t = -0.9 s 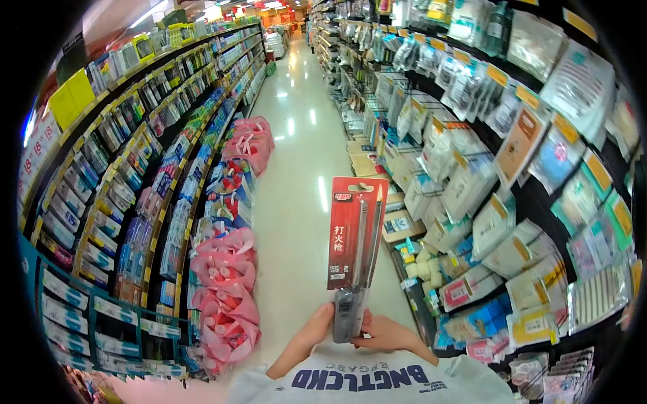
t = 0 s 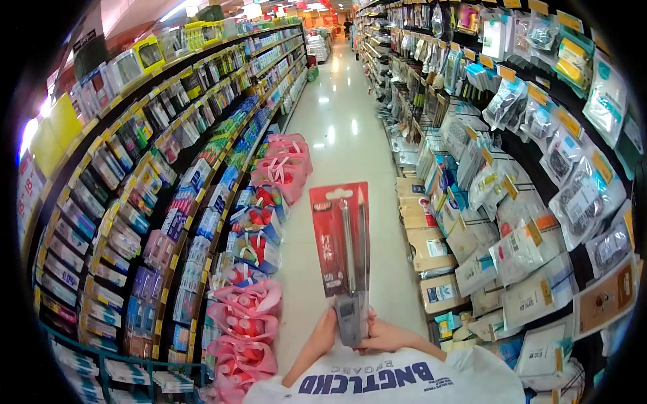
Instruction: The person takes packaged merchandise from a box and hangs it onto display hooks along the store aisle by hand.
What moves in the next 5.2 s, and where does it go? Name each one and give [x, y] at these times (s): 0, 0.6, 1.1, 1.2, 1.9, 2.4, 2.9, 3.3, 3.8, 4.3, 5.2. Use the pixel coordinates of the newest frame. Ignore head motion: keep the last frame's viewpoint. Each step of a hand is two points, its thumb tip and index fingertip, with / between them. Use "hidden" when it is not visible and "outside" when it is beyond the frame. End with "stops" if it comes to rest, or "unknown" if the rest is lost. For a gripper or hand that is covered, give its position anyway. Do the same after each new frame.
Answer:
utility lighter in red blister pack: [345, 260] [411, 173] [378, 119] [371, 116] [368, 87] [373, 87] [357, 71] [368, 74] [385, 66] [403, 82] [406, 80]
left hand: [328, 307]/[364, 308] [385, 202]/[395, 214] [347, 149]/[350, 156] [344, 149]/[347, 156] [365, 109]/[367, 112] [373, 100]/[377, 104] [353, 82]/[355, 84] [358, 83]/[359, 85] [377, 72]/[378, 71] [395, 80]/[399, 81] [395, 78]/[404, 79]
right hand: [355, 346]/[356, 347] [387, 227]/[386, 231] [351, 146]/[349, 149] [346, 144]/[344, 146] [367, 103]/[366, 107] [375, 98]/[376, 101] [355, 80]/[355, 83] [366, 75]/[367, 76] [383, 67]/[386, 66] [398, 85]/[402, 86] [401, 81]/[407, 84]

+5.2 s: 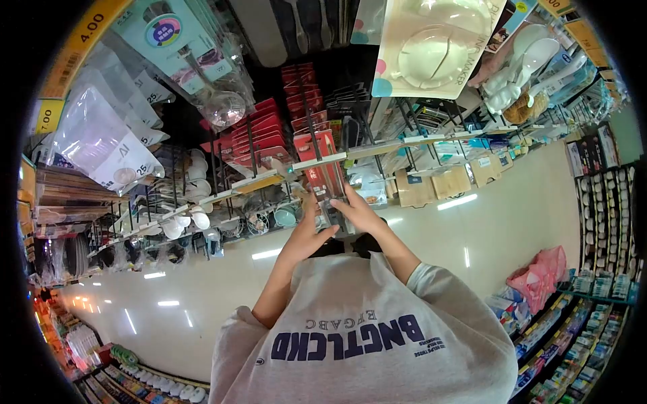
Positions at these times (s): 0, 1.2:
left hand: [336, 228]/[315, 190] [518, 279]/[516, 264]
right hand: [331, 202]/[334, 181] [519, 291]/[515, 286]

